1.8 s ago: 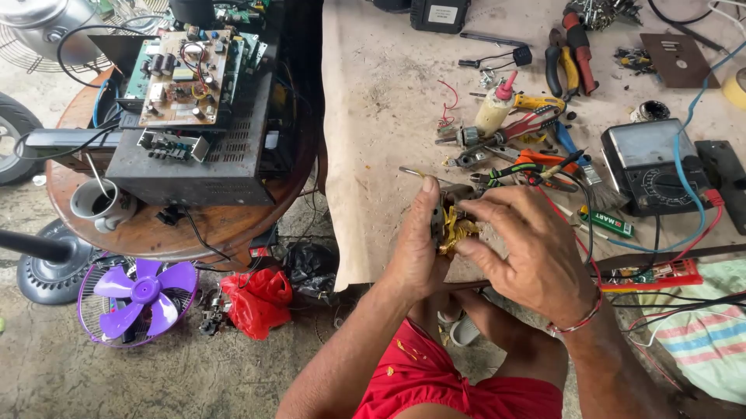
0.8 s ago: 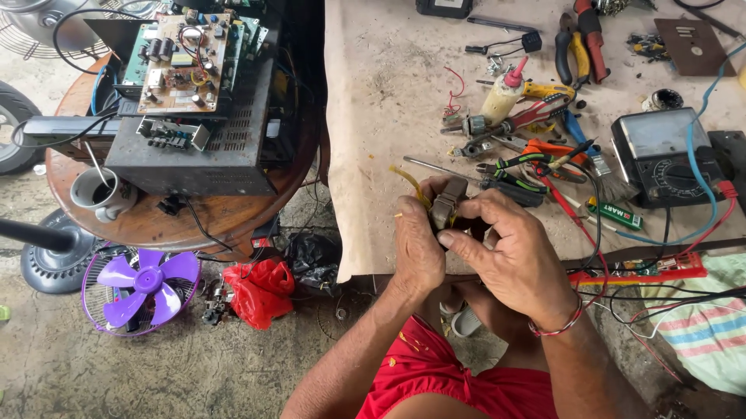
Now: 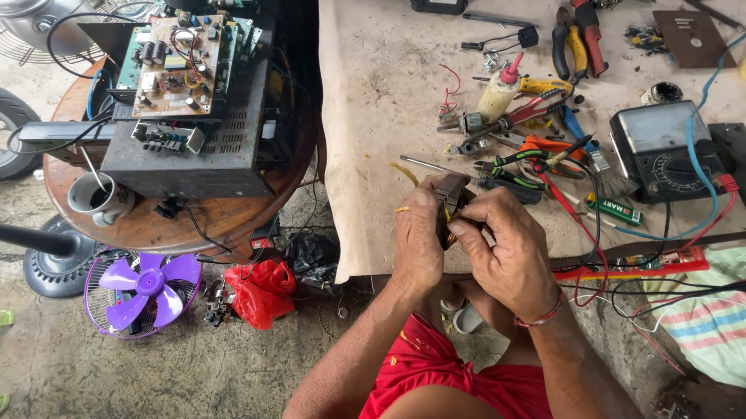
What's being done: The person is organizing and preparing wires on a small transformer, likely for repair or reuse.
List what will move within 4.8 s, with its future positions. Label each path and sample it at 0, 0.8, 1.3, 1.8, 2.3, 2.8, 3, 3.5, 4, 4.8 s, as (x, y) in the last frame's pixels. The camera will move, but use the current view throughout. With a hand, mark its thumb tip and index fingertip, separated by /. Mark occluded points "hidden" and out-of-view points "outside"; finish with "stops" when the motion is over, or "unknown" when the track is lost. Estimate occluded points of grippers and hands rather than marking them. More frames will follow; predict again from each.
small transformer with yellow-taped coil: (451, 207) (461, 204) (455, 201) (458, 200) (465, 207) (468, 204) (474, 206) (481, 212) (475, 200) (454, 195)
left hand: (424, 188)/(463, 183) (433, 197)/(465, 204) (451, 177)/(462, 175) (491, 227)/(438, 171) (481, 235)/(455, 165) (481, 230)/(459, 160) (486, 228)/(467, 160) (498, 236)/(471, 165) (499, 214)/(470, 148) (441, 171)/(457, 178)
right hand: (458, 219)/(460, 218) (498, 206)/(502, 227) (503, 198)/(507, 214) (539, 198)/(533, 182) (492, 222)/(484, 214) (480, 231)/(466, 214) (488, 217)/(472, 209) (512, 211)/(490, 215) (506, 174)/(487, 175) (469, 212)/(474, 181)

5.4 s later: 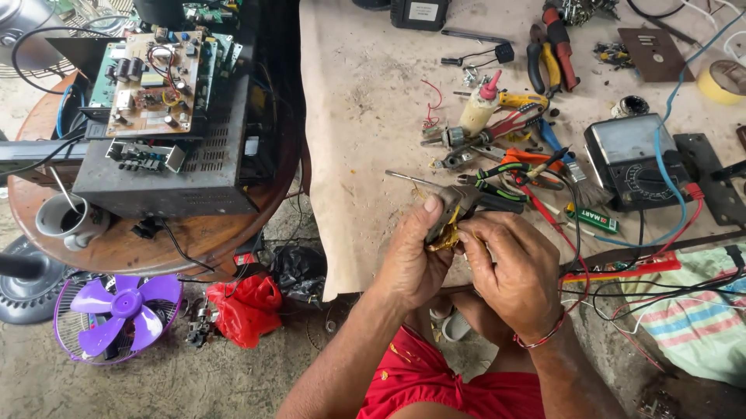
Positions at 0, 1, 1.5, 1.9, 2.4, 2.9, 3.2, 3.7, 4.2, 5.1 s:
small transformer with yellow-taped coil: (449, 216) (418, 210) (408, 206) (401, 209) (432, 199) (432, 197) (430, 201) (426, 202) (426, 197) (424, 192)
left hand: (435, 198)/(459, 199) (420, 246)/(404, 184) (421, 227)/(400, 206) (385, 237)/(389, 193) (436, 216)/(429, 177) (436, 212)/(432, 176) (437, 220)/(424, 186) (434, 223)/(424, 189) (431, 215)/(426, 181) (428, 215)/(428, 178)
right hand: (465, 228)/(460, 227) (432, 252)/(434, 213) (486, 208)/(487, 184) (471, 220)/(467, 205) (447, 217)/(454, 193) (453, 212)/(453, 193) (452, 212)/(449, 198) (438, 212)/(433, 192) (444, 192)/(440, 186) (444, 185)/(434, 178)

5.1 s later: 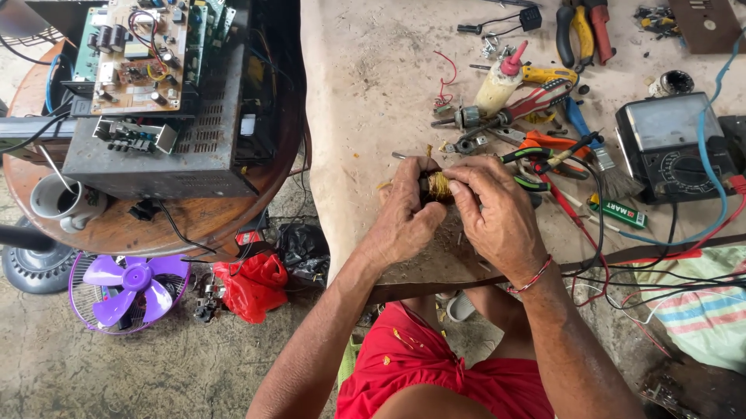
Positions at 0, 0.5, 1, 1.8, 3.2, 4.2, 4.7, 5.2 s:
small transformer with yellow-taped coil: (432, 186) (432, 179) (430, 179) (430, 178) (432, 176) (436, 172) (445, 169) (446, 160)
left hand: (436, 211)/(438, 170) (423, 208)/(426, 160) (426, 198)/(422, 162) (427, 195)/(419, 163) (425, 196)/(419, 153) (450, 194)/(418, 153) (429, 186)/(424, 155) (431, 185)/(427, 186)
right hand: (455, 179)/(444, 171) (458, 194)/(453, 186) (447, 187)/(451, 182) (450, 201)/(456, 196) (448, 189)/(449, 187) (458, 184)/(461, 164) (462, 188)/(466, 164) (454, 177)/(459, 152)

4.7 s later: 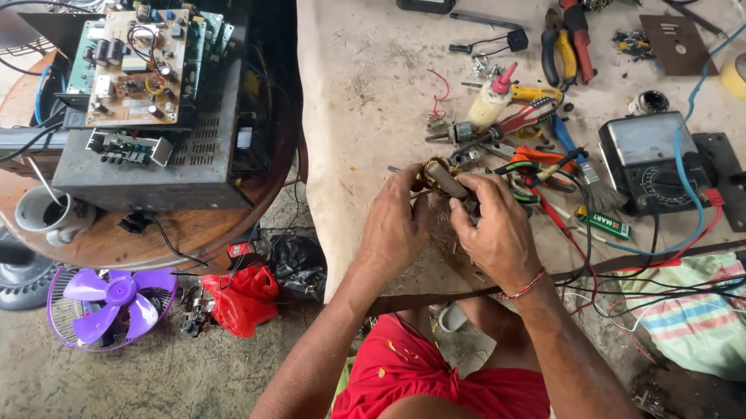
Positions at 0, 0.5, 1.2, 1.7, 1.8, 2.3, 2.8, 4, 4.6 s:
small transformer with yellow-taped coil: (441, 180) (441, 172) (431, 173) (435, 172) (440, 169) (415, 173) (387, 176) (401, 182) (440, 200)
long black-handled screwdriver: hidden hidden hidden (425, 253) (421, 252) (421, 252) (423, 246) (450, 278) (444, 232)
left hand: (425, 198)/(420, 167) (427, 196)/(423, 197) (425, 206)/(421, 198) (406, 183)/(407, 176) (384, 174)/(380, 151) (392, 138)/(417, 158) (352, 138)/(386, 158) (387, 170)/(396, 148) (424, 187)/(418, 171)
right hand: (457, 199)/(461, 176) (449, 189)/(454, 165) (433, 165)/(445, 167) (444, 157)/(444, 149) (450, 154)/(442, 142) (471, 138)/(499, 93) (428, 283)/(434, 247) (474, 314)/(463, 277) (460, 273)/(459, 238)

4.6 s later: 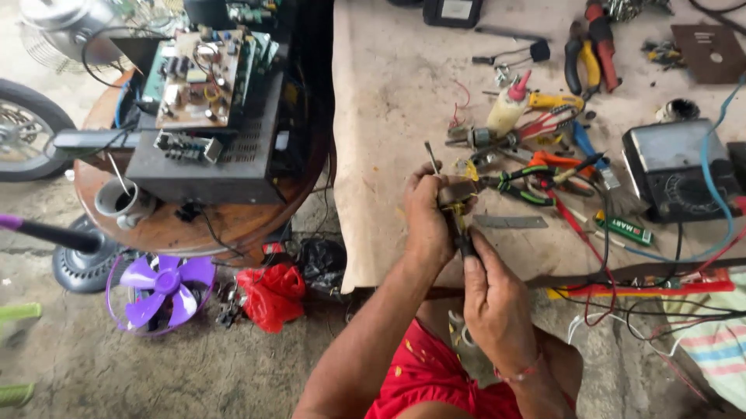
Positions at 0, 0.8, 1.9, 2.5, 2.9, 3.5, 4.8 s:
small transformer with yellow-taped coil: (456, 196) (447, 176) (402, 153) (431, 220) (458, 248) (475, 223) (435, 201)
long black-handled screwdriver: (456, 221) (482, 265) (445, 269) (496, 190) hidden hidden hidden
crumpled yellow tape with thin wire: hidden hidden hidden (436, 233) (466, 234) hidden (529, 190)
left hand: (440, 183)/(437, 169) (432, 162)/(437, 148) (395, 145)/(402, 134) (412, 190)/(441, 117) (449, 227)/(486, 141) (503, 285)/(509, 172) (433, 196)/(468, 167)
right hand: (470, 261)/(472, 231) (508, 317)/(504, 282) (463, 319)/(467, 287) (523, 207)/(519, 187) (469, 248)/(489, 231) (492, 233)/(507, 251) (561, 193)/(564, 230)

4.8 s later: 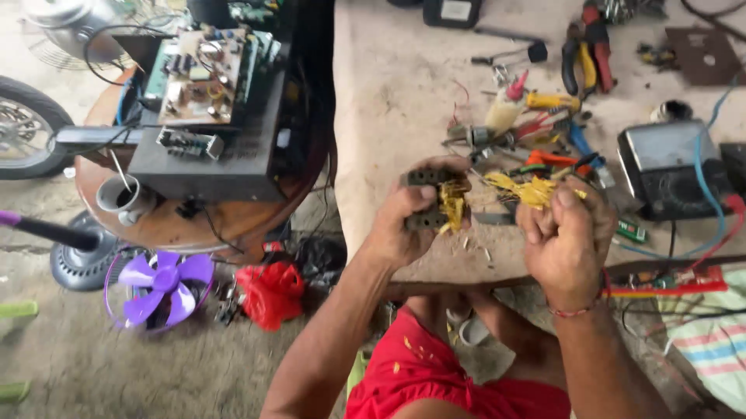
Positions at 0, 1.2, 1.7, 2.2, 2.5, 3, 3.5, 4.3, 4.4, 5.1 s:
small transformer with yellow-taped coil: (435, 200) (431, 161) (404, 150) (409, 159) (409, 166) (427, 161) (417, 159) (410, 160) stops
long black-handled screwdriver: hidden (475, 176) (488, 188) stops
crumpled yellow tape with thin wire: (527, 190) hidden hidden (488, 184) (488, 184) (488, 184) (536, 178) (524, 185) (521, 185) (499, 189)
left hand: (434, 195)/(468, 167) (439, 176)/(448, 143) (416, 155)/(413, 129) (400, 148)/(412, 131) (401, 156)/(424, 135) (410, 142)/(410, 128) (415, 138)/(417, 142) (526, 188)/(529, 173) (519, 192)/(523, 178) (488, 198)/(494, 187)
right hand: (558, 192)/(561, 229) (473, 200)/(480, 203) (507, 204)/(505, 205) (472, 191)/(501, 142) (461, 197)/(467, 156) (483, 203)/(486, 166) (559, 170)/(546, 161) (548, 190)/(550, 162) (537, 191)/(542, 164) (559, 167)/(549, 168)

